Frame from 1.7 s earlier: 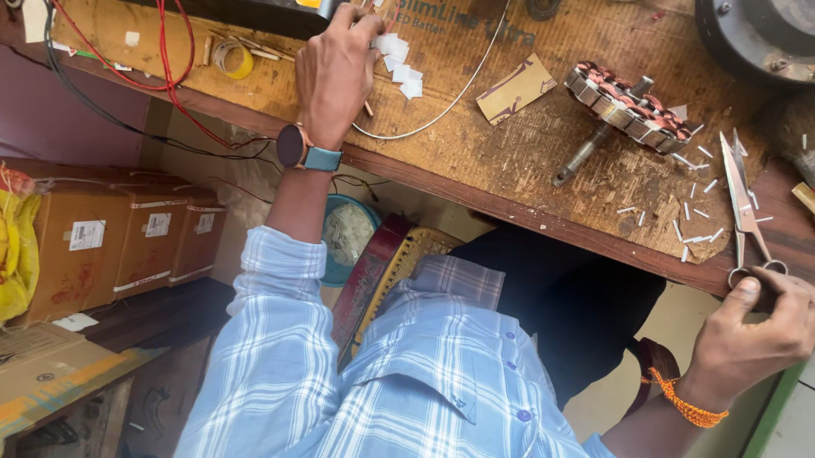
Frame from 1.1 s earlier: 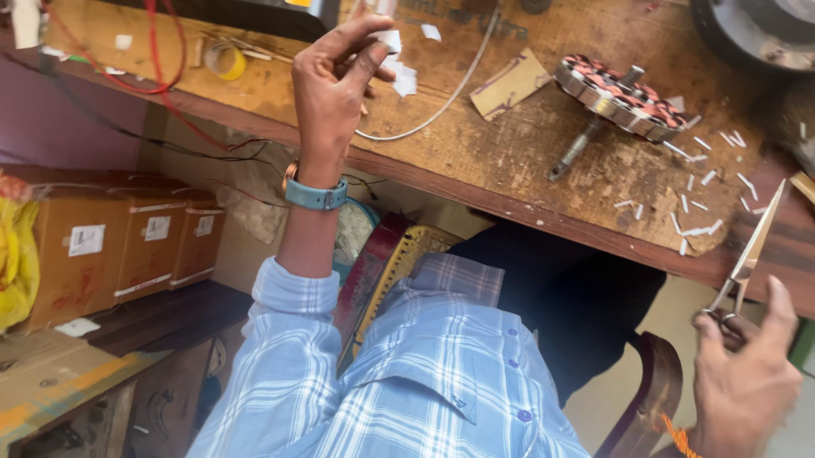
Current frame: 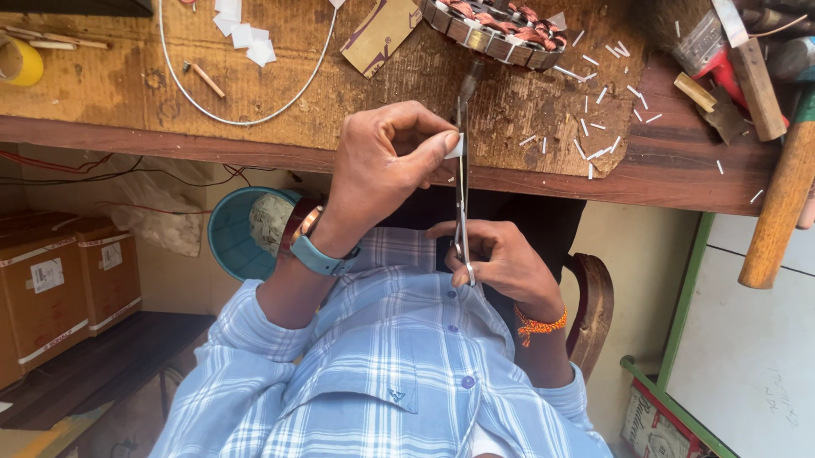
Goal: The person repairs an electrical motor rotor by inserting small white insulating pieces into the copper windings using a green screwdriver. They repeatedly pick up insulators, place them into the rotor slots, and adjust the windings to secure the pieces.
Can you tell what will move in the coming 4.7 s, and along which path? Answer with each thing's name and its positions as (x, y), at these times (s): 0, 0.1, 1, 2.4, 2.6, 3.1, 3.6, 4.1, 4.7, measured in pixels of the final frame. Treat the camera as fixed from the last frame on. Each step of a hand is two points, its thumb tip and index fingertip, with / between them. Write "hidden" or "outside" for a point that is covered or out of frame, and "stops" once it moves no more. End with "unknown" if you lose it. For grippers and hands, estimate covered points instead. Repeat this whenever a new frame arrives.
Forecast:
steel scissors: (462, 197) (461, 197) (453, 220) (446, 222) (506, 217) (647, 129) (648, 106) stops
small white insulating piece: (453, 146) (452, 145) (425, 117) (429, 149) (420, 129) (433, 168) (468, 184) (490, 202) (480, 187)
left hand: (451, 136)/(453, 137) (448, 134)/(451, 135) (416, 108)/(420, 106) (421, 141)/(427, 140) (412, 126)/(423, 110) (421, 171)/(424, 162) (458, 184)/(462, 180) (480, 200)/(480, 199) (477, 188)/(467, 182)
right hand: (447, 286)/(434, 239) (447, 286)/(432, 238) (446, 288)/(434, 255) (429, 292)/(425, 264) (479, 272)/(475, 235) (644, 182)/(667, 161) (473, 188)/(479, 175) (493, 207)/(504, 200) (486, 185)/(486, 177)

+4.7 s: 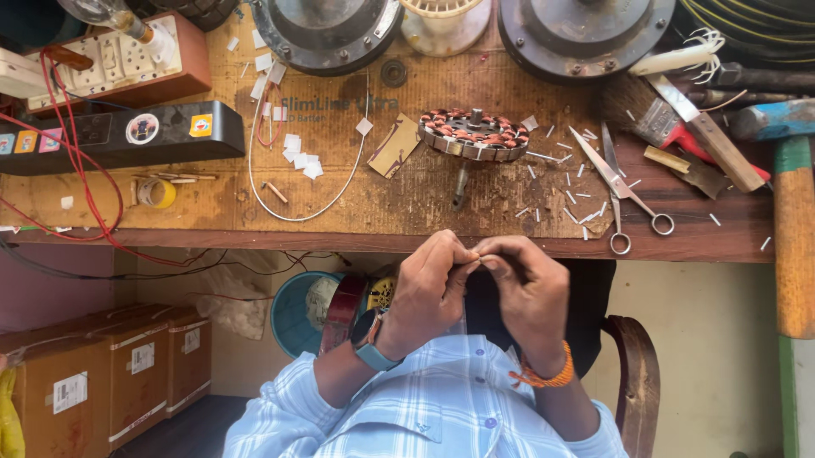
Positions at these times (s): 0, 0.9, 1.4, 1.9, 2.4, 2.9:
left hand: (475, 259)/(465, 254) (486, 248)/(490, 241) (480, 259)/(480, 253) (477, 263)/(476, 262) (476, 259)/(466, 257) (483, 264)/(475, 258)
right hand: (485, 256)/(486, 250) (499, 248)/(507, 240) (485, 261)/(496, 253) (477, 267)/(493, 259) (487, 262)/(487, 250) (489, 260)/(489, 253)

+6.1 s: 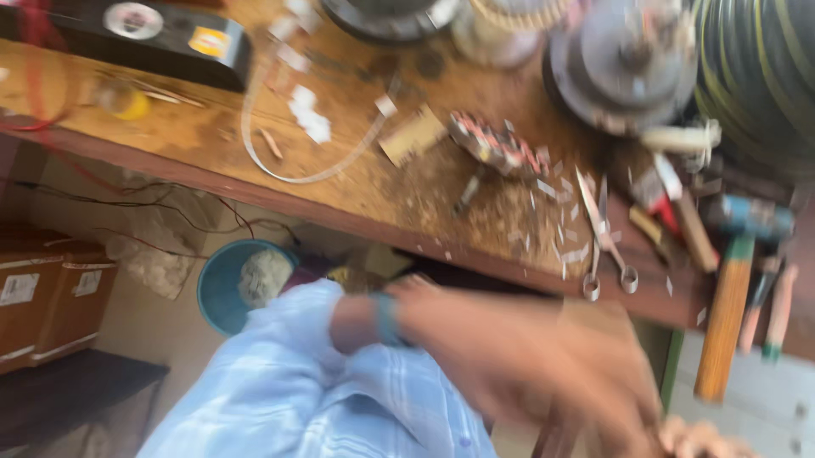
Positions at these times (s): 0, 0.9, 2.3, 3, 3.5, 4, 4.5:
motor rotor with copper windings: (498, 145) (493, 166) (481, 177) (472, 155) (469, 156) (480, 165) (477, 169)
small white insulating piece: hidden (571, 354) (476, 210) (485, 189) (496, 164) (494, 174) (491, 173)
left hand: (604, 429)/(648, 439) (481, 179)/(498, 81) (475, 192)/(504, 142) (470, 168)/(490, 137) (472, 169)/(485, 134) (482, 181)/(496, 150) (485, 183)/(492, 153)
right hand: outside (574, 351)/(581, 354) (481, 210)/(494, 211) (495, 183)/(509, 183) (503, 162)/(514, 161) (504, 180)/(510, 168) (504, 178)/(507, 168)

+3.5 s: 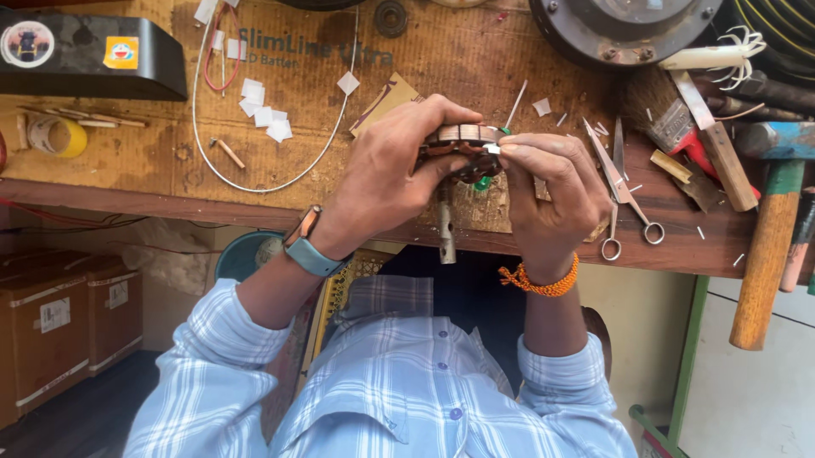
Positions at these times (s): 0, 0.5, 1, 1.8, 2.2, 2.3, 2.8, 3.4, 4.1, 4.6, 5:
motor rotor with copper windings: (458, 142) (471, 155) (461, 166) (467, 185) (459, 196) (462, 190) (477, 193) (485, 192) (477, 186) (472, 239) (458, 233)
small white insulating piece: (492, 149) (490, 163) (486, 165) (486, 173) (481, 195) (485, 193) (492, 193) (497, 190) (489, 181) (472, 233) (469, 233)
left hand: (463, 158)/(473, 117) (477, 171)/(488, 134) (481, 173)/(484, 139) (479, 192)/(499, 148) (468, 198)/(496, 155) (474, 196)/(498, 151) (478, 198)/(499, 155) (485, 194)/(501, 150) (481, 192)/(499, 149) (458, 243)/(491, 191) (474, 244)/(454, 193)
right hand: (499, 143)/(512, 144) (503, 167)/(507, 156) (502, 168)/(504, 158) (497, 181)/(506, 172) (496, 199)/(502, 191) (499, 193)/(505, 187) (509, 197)/(507, 196) (513, 200)/(509, 192) (504, 187)/(498, 180) (466, 236)/(505, 196) (464, 240)/(484, 194)

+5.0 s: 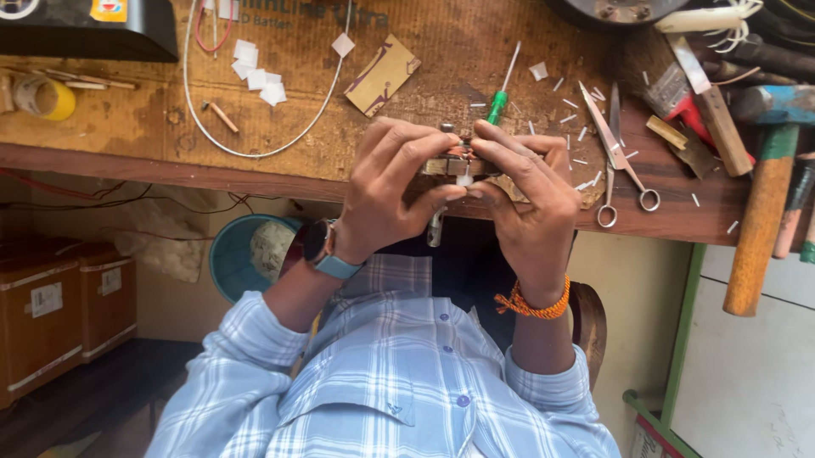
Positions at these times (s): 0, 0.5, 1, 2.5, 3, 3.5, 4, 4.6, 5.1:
motor rotor with copper windings: (452, 163) (443, 172) (442, 172) (456, 153) (453, 122) (459, 126) (462, 133) (448, 131) (460, 123)
green screwdriver: (499, 99) (499, 99) (499, 99) (499, 99) (558, 90) (629, 175) (577, 147) (546, 136) (550, 127)
left hand: (469, 190)/(449, 137) (458, 199)/(433, 155) (457, 199)/(434, 159) (464, 179)/(455, 130) (456, 146)/(453, 96) (454, 151)/(453, 101) (465, 159)/(463, 107) (463, 154)/(468, 96) (476, 144)/(485, 89)
right hand: (459, 188)/(479, 138) (451, 195)/(466, 152) (455, 195)/(465, 156) (519, 113)/(507, 93) (566, 99)/(570, 87) (640, 192)/(658, 149) (576, 152)/(638, 109) (535, 131)/(595, 124) (543, 132)/(588, 114)

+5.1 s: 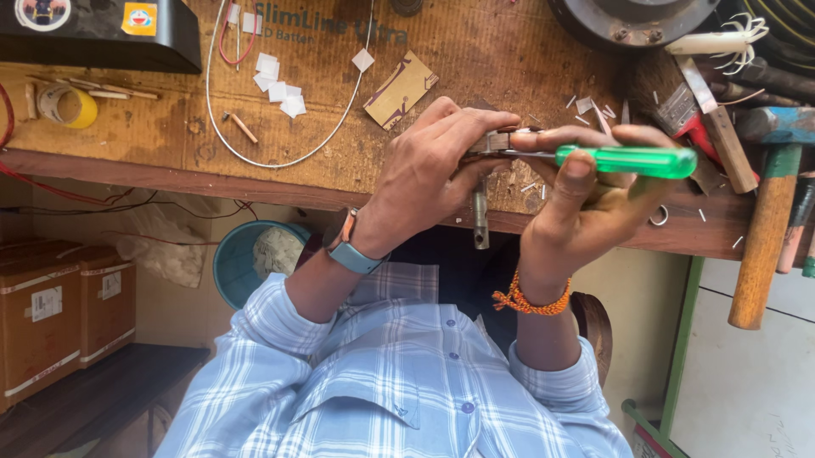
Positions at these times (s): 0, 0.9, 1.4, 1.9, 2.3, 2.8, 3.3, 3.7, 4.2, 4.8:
motor rotor with copper windings: (488, 144) (496, 157) (493, 153) (504, 149) (506, 156) (503, 168) (505, 189) (502, 187) (489, 179) (465, 164)
green screwdriver: (592, 158) (613, 182) (602, 180) (604, 187) (609, 201) (602, 217) (630, 202) (620, 189) (602, 161) (600, 183)
left hand: (502, 164)/(515, 113) (505, 179)/(518, 128) (506, 180)/(519, 127) (509, 170)/(522, 122) (513, 175)/(527, 128) (515, 188)/(528, 144) (508, 219)/(534, 160) (505, 216)/(531, 169) (500, 201)/(515, 153) (461, 195)/(472, 146)
right hand: (580, 159)/(619, 140) (589, 197)/(635, 130) (576, 205)/(611, 140) (548, 187)/(601, 144) (557, 191)/(606, 164) (562, 208)/(607, 183) (601, 207)/(633, 173) (574, 189)/(612, 157) (557, 172)/(586, 139) (584, 199)/(582, 168)

